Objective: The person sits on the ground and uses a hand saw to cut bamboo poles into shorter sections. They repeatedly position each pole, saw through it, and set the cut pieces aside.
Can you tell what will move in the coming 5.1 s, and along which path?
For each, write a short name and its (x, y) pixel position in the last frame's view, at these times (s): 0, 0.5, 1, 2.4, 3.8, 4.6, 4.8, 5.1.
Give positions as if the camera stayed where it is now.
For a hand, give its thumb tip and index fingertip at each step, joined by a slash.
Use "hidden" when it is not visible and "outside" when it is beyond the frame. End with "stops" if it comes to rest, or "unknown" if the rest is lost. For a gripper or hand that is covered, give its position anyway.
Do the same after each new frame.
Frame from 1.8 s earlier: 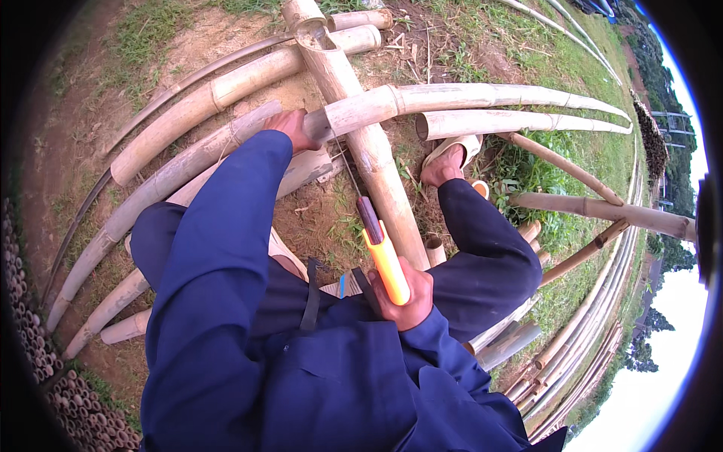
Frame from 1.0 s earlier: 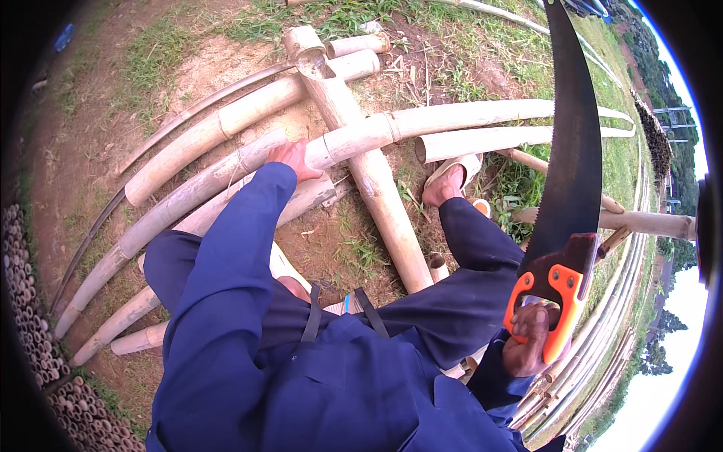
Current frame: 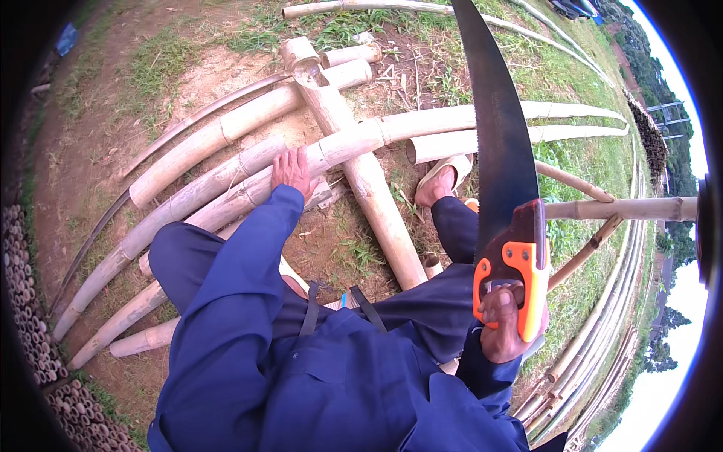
hand saw with orange handle: (505, 158) (497, 165) (485, 155) (464, 153) (365, 215) (365, 214) (353, 201) (357, 217)
pale medium-length bamboo section: (260, 186) (311, 161) (311, 157) (250, 198) (313, 168) (314, 158) (321, 168) (318, 167)
short hollow bamboo piece: (354, 140) (362, 138) (354, 136) (357, 144) (363, 146) (357, 139) (366, 148) (362, 149)
left hand: (316, 178)/(301, 145) (307, 182)/(300, 151) (306, 179)/(295, 147) (317, 181)/(297, 154) (313, 186)/(304, 155) (311, 177)/(299, 152) (315, 184)/(303, 162) (311, 186)/(302, 164)
right hand: (506, 289)/(508, 305) (499, 289)/(498, 293) (492, 285)/(494, 287) (480, 256)/(482, 252) (402, 299)/(404, 287) (392, 298)/(394, 288) (383, 275)/(383, 261) (384, 289)/(386, 280)

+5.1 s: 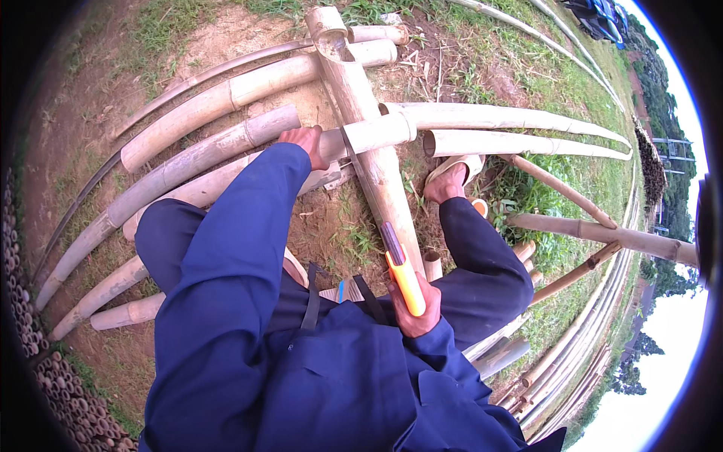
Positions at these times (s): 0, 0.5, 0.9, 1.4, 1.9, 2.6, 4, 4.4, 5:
hand saw with orange handle: (373, 206) (383, 226) (378, 220) (382, 223) (396, 188) (386, 114) (330, 192) stops
pale medium-length bamboo section: (330, 145) (328, 136) (324, 131) (325, 135) (314, 105) (331, 139) (42, 338) (122, 362) (149, 348)
short hollow bamboo piece: (380, 132) (374, 124) (372, 117) (376, 118) (414, 147) (414, 147) hidden hidden (413, 148)
left hand: (320, 163)/(312, 139) (321, 158)/(311, 132) (319, 156)/(309, 131) (322, 158)/(312, 132) (314, 128)/(302, 98) (324, 159)/(315, 129) unknown
right hand: (391, 284)/(395, 275) (401, 307)/(404, 297) (396, 299)/(400, 286) (399, 305)/(402, 294) (408, 282)/(415, 270) (373, 178)/(386, 163) (397, 147)/(406, 127) (400, 160)/(412, 138) (427, 140)/(433, 130)

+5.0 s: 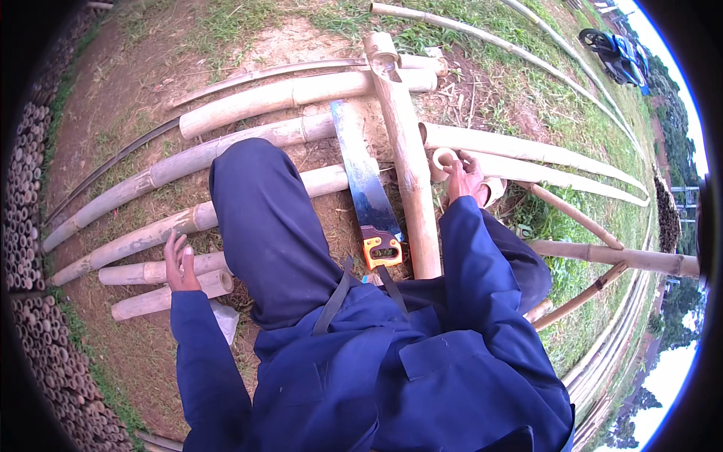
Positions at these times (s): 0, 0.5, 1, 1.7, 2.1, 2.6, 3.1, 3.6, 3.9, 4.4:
short hollow bamboo piece: (442, 165) (434, 166) (436, 169) (559, 203) (532, 330) (533, 367) (533, 342) stops
left hand: (185, 249)/(172, 231) (247, 230)/(209, 201) (268, 224)/(226, 189) (353, 177)/(354, 139) (372, 195)/(383, 172) (371, 190)/(384, 170) (359, 192)/(371, 170) (462, 210)/(489, 190) (485, 181)/(495, 158) (547, 83)/(534, 70)
right hand: (455, 159)/(460, 152) (426, 167)/(449, 150) (432, 171)/(449, 157) (563, 214)/(585, 207) (540, 335)/(554, 338) (539, 371)/(544, 383) (529, 352)/(539, 352) (536, 321)/(546, 314) (489, 283)/(512, 256) (531, 251)/(542, 234)

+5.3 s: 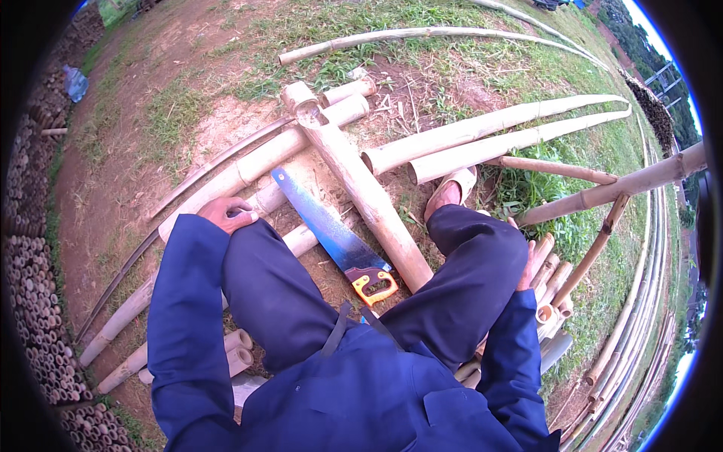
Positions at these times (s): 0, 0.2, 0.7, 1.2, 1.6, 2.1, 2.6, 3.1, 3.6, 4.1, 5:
long thin greenish bamboo pole: (429, 32) (429, 32) (429, 32) (429, 32) (429, 32) (429, 32) (429, 32) (429, 32) (412, 28) (422, 29) (451, 94)
left hand: (249, 214)/(247, 203) (205, 261)/(218, 256) (242, 241)/(221, 216) (301, 187)/(294, 156) (297, 200)/(291, 179) (288, 182)/(286, 162) (246, 126)/(242, 125) (282, 73)/(269, 57) (288, 72)/(284, 63) (314, 74)/(307, 66) (280, 184)/(272, 165)
right hand: (536, 235)/(507, 218) (527, 237)/(505, 230) (473, 201)/(482, 182) (461, 189)/(473, 167) (447, 193)/(459, 172) (469, 201)/(475, 185) (346, 132)/(362, 117) (314, 161)/(342, 126) (311, 161)/(336, 131) (312, 158)/(338, 128) (388, 216)/(397, 216)

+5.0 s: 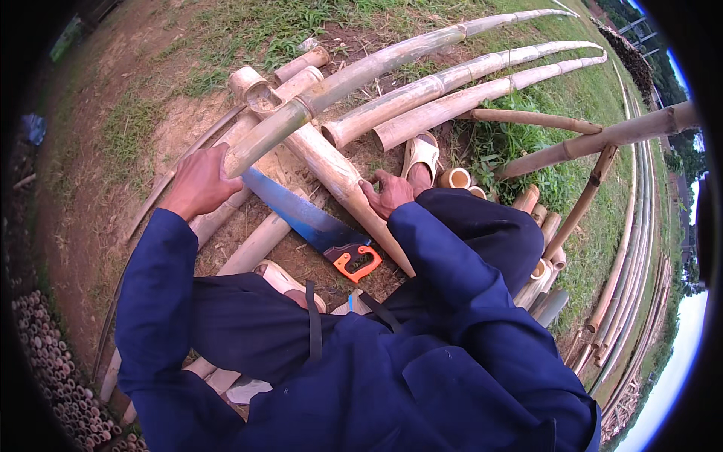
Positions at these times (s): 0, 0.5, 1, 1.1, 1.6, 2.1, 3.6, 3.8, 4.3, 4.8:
hand saw with orange handle: (311, 224) (310, 223) (304, 223) (302, 226) (302, 223) (334, 224) (288, 199) (283, 198) (285, 189) (273, 157)
long thin greenish bamboo pole: (407, 52) (415, 53) (420, 60) (414, 64) (419, 57) (396, 63) (394, 74) (402, 61) (409, 65) (397, 71)
left hand: (237, 182)/(226, 164) (233, 206)/(226, 191) (237, 211)/(237, 208) (236, 215)/(234, 211) (235, 211)/(232, 202) (242, 201)/(237, 176) (268, 197)/(247, 177) (260, 196)/(246, 188) (258, 193)/(247, 186) (262, 193)/(252, 185)
right hand: (359, 190)/(369, 188) (352, 279)/(353, 276) (355, 274)/(352, 269) (353, 277)/(352, 272) (350, 275)/(346, 268) (415, 280)/(412, 267) (310, 261)/(319, 254) (309, 257)/(317, 249) (309, 255)/(319, 245) (303, 212)/(311, 215)

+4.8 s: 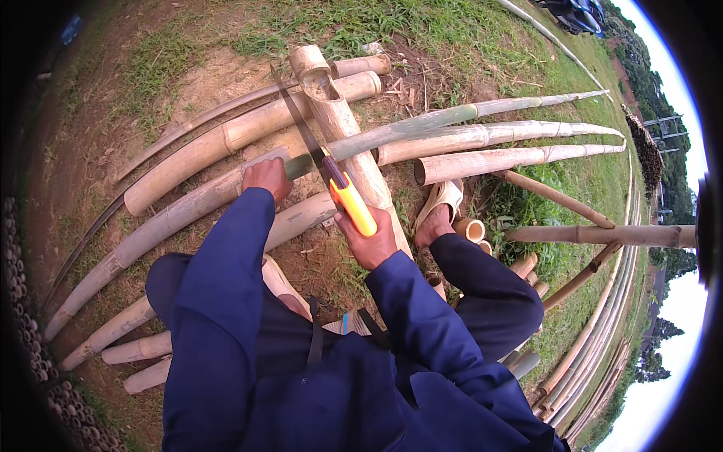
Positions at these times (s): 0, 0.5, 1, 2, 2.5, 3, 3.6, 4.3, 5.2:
hand saw with orange handle: (316, 153) (322, 161) (326, 168) (339, 194) (347, 217) (352, 230) (330, 180) (332, 193) (331, 183)
right hand: (337, 223)/(343, 228) (343, 233)/(349, 239) (347, 238)/(352, 245) (370, 266)/(371, 265) (373, 284)/(374, 281) (375, 300)/(376, 297) (357, 254)/(365, 262) (360, 267)/(364, 267) (356, 260)/(362, 263)

